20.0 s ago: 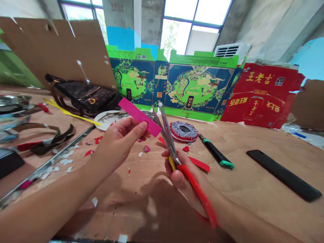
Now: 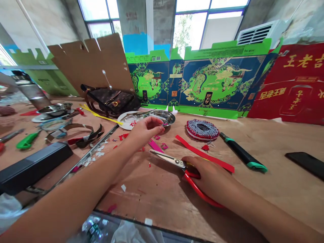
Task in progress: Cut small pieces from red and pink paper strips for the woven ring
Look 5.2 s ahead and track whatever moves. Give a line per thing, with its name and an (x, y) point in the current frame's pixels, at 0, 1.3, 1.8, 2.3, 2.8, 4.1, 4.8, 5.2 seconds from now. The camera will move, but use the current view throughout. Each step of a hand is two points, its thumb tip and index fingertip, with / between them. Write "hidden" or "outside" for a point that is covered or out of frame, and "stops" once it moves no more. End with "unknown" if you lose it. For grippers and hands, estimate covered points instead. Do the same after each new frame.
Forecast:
red and yellow handled scissors: (185, 167) (189, 167) (188, 168) (188, 167) (187, 167) (185, 166) (200, 143) (232, 123)
small pink paper piece: (112, 208) (112, 208) (134, 190) (138, 178) (139, 176) hidden hidden hidden
left hand: (166, 128)/(162, 125) (135, 186)/(134, 188) (136, 185)/(132, 186) (138, 177)/(140, 174) (137, 177)/(136, 182) (166, 116)/(168, 117) (159, 116)/(159, 113) (180, 144)/(183, 138)
right hand: (190, 174)/(181, 163) (189, 173)/(183, 161) (188, 173)/(183, 161) (189, 174)/(183, 162) (189, 174)/(182, 161) (190, 173)/(182, 162) (204, 149)/(198, 136) (221, 126)/(225, 118)

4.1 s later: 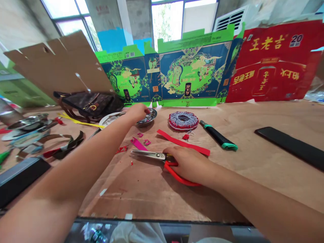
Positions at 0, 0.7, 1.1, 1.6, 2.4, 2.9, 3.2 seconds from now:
red and yellow handled scissors: (166, 159) (178, 135) (203, 112) (203, 112) (179, 142) stops
long red paper strip: (182, 144) (182, 144) (185, 144) (177, 144) (161, 108) (155, 109) (149, 105)
left hand: (146, 114)/(149, 114) (135, 115)/(136, 112) (161, 139)/(164, 132) (150, 138)/(153, 139) (149, 140)/(151, 138) (143, 133)/(142, 134) (142, 131)/(145, 127)
right hand: (169, 165)/(163, 156) (180, 140)/(176, 129) (193, 116)/(198, 108) (195, 118)/(200, 110) (185, 148)/(178, 135) stops

